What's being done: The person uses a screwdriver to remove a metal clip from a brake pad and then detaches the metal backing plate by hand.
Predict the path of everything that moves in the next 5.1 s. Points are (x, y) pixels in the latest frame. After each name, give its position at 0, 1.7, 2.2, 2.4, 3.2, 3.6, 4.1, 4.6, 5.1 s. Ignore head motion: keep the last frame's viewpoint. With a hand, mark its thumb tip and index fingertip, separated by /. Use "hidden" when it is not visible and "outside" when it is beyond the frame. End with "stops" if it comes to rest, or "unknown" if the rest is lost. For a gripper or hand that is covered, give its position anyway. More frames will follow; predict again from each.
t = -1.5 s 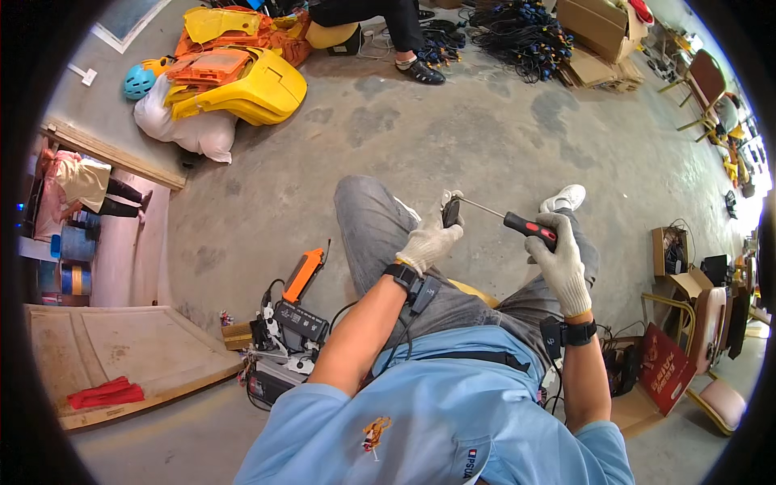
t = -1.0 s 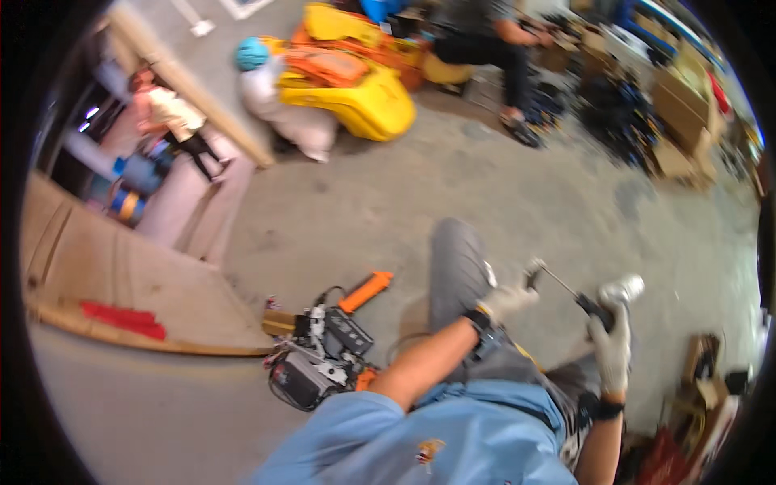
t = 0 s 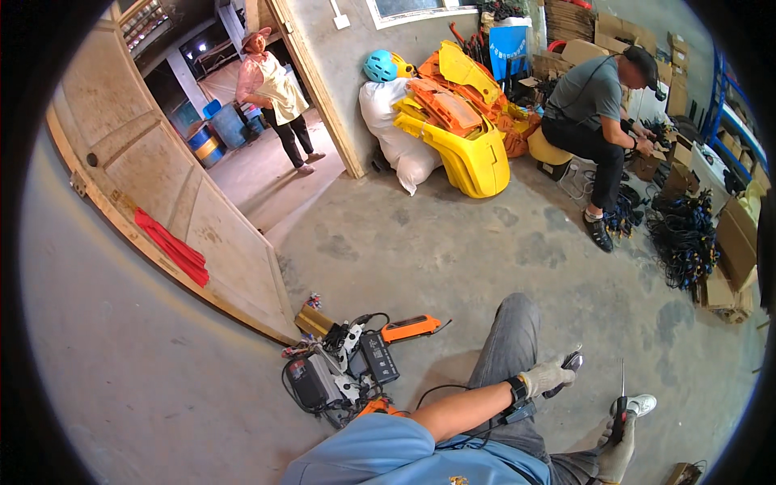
black brake pad with metal backing: (566, 369) (565, 368) (560, 361) (561, 363) (545, 379) (544, 381) (543, 380) (542, 374) (548, 366)
red and black screwdriver: (621, 406) (595, 429) (592, 420) (594, 416) (561, 403) (555, 401) (554, 402) (574, 394) (590, 412)
left hand: (574, 377)/(570, 365) (572, 373)/(569, 367) (556, 370)/(561, 361) (562, 374)/(568, 362) (553, 388)/(555, 374) (554, 393)/(553, 378) (556, 388)/(553, 377) (556, 383)/(553, 369) (560, 374)/(558, 357)
right hand: (634, 416)/(622, 415) (606, 418)/(597, 425) (595, 414)/(592, 424) (599, 413)/(594, 420) (559, 405)/(556, 410) (554, 402)/(549, 408) (552, 403)/(550, 409) (576, 398)/(571, 402) (592, 429)/(590, 416)

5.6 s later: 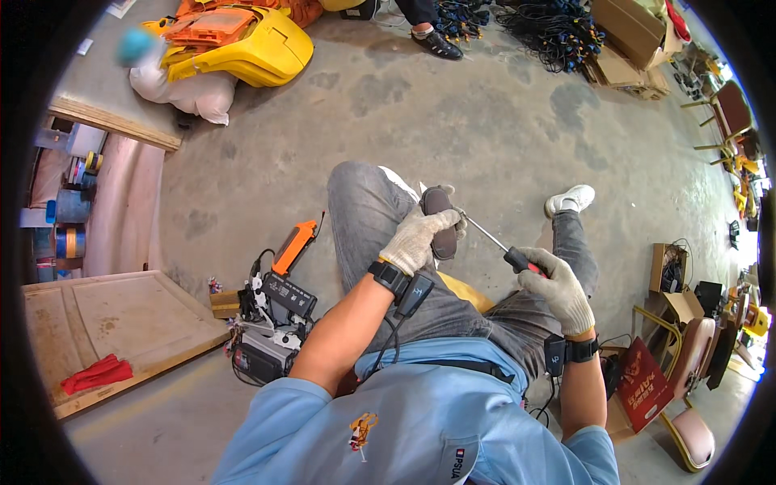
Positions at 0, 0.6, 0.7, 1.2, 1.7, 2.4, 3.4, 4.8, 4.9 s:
red and black screwdriver: (512, 255) (514, 262) (517, 263) (520, 265) (522, 267) (523, 270) (524, 259) (509, 244) (509, 244)
left hand: (454, 216)/(449, 193) (458, 218)/(456, 195) (460, 219)/(458, 196) (462, 225)/(463, 201) (464, 227)/(464, 202) (467, 232)/(468, 207) (464, 229)/(462, 205) (457, 225)/(451, 215) (457, 225)/(451, 215)
right hand: (523, 278)/(515, 258) (527, 284)/(518, 262) (530, 286)/(522, 263) (534, 290)/(526, 266) (536, 291)/(529, 267) (538, 296)/(532, 270) (550, 273)/(550, 256) (529, 267)/(531, 247) (528, 266)/(531, 247)

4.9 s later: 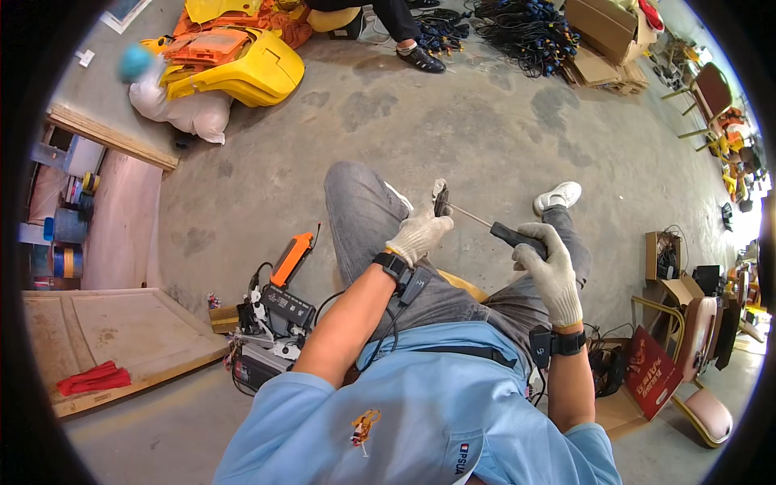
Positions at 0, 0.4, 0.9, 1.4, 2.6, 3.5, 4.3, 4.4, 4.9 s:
black brake pad with metal backing: (440, 202) (439, 204) (439, 201) (438, 204) (439, 213) (438, 215) (426, 225) stops
red and black screwdriver: (500, 230) (500, 229) (505, 228) (508, 231) (517, 241) (524, 240) (488, 231) (484, 237) (483, 240)
left hand: (450, 221)/(443, 214) (452, 223)/(440, 217) (457, 200)/(441, 217) (448, 198)/(446, 216) (453, 203)/(453, 188) (452, 203)/(453, 190) (447, 220)/(440, 215) (446, 222)/(440, 219) (445, 214)/(443, 220)
right hand: (520, 249)/(521, 232) (518, 249)/(521, 232) (524, 249)/(526, 231) (530, 252)/(531, 234) (545, 256)/(539, 243) (555, 252)/(547, 243) (486, 226)/(495, 229) (482, 232)/(491, 236) (484, 235)/(490, 239)

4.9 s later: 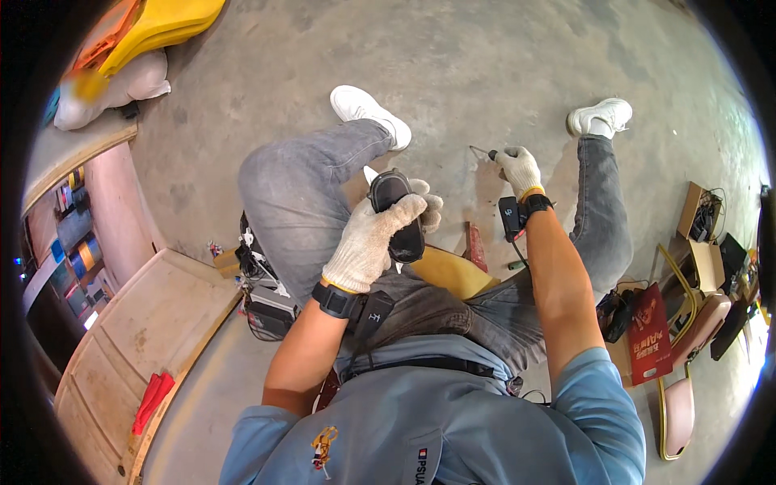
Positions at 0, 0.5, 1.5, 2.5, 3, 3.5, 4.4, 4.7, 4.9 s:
black brake pad with metal backing: (395, 209) (394, 203) (404, 195) (406, 196) (404, 200) (405, 201) (408, 197) (412, 177) (412, 175)
red and black screwdriver: (493, 155) (502, 149) (520, 253) (517, 258) (521, 263) (518, 262) (526, 257) (514, 252) (502, 249)
left hand: (418, 198)/(421, 187) (421, 197)/(420, 184) (423, 183)/(434, 179) (426, 187)/(438, 181) (428, 194)/(437, 184) (428, 197)/(438, 184) (431, 195)/(440, 183) (434, 195)/(429, 180) (432, 200)/(419, 183)
right hand: (495, 152)/(502, 152) (508, 149)/(511, 148) (546, 288)/(549, 256) (541, 295)/(545, 265) (542, 301)/(548, 271) (542, 298)/(546, 270) (556, 289)/(561, 264) (546, 286)/(552, 259) (535, 282)/(540, 254)

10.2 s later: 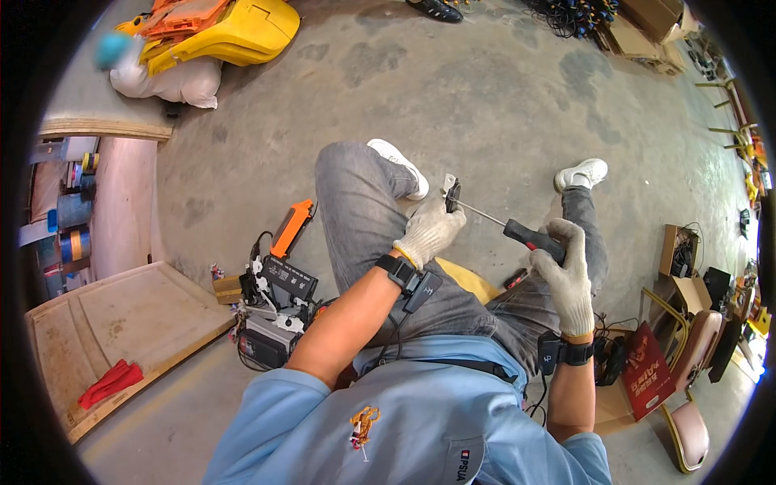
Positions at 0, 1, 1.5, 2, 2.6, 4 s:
black brake pad with metal backing: (452, 198) (455, 198) (448, 187) (457, 120) (455, 120) (501, 179)
red and black screwdriver: (513, 229) (515, 231) (536, 217) (477, 217) (458, 255) (479, 226)
left hand: (458, 210)/(445, 212) (465, 214)/(450, 207) (463, 201)/(446, 197) (464, 139)/(453, 134) (469, 134)/(452, 127) (505, 198)/(499, 196)
right hand: (544, 242)/(553, 223) (542, 243)/(543, 232) (555, 236)/(547, 227) (465, 249)/(475, 228) (460, 276)/(449, 242) (482, 249)/(489, 231)

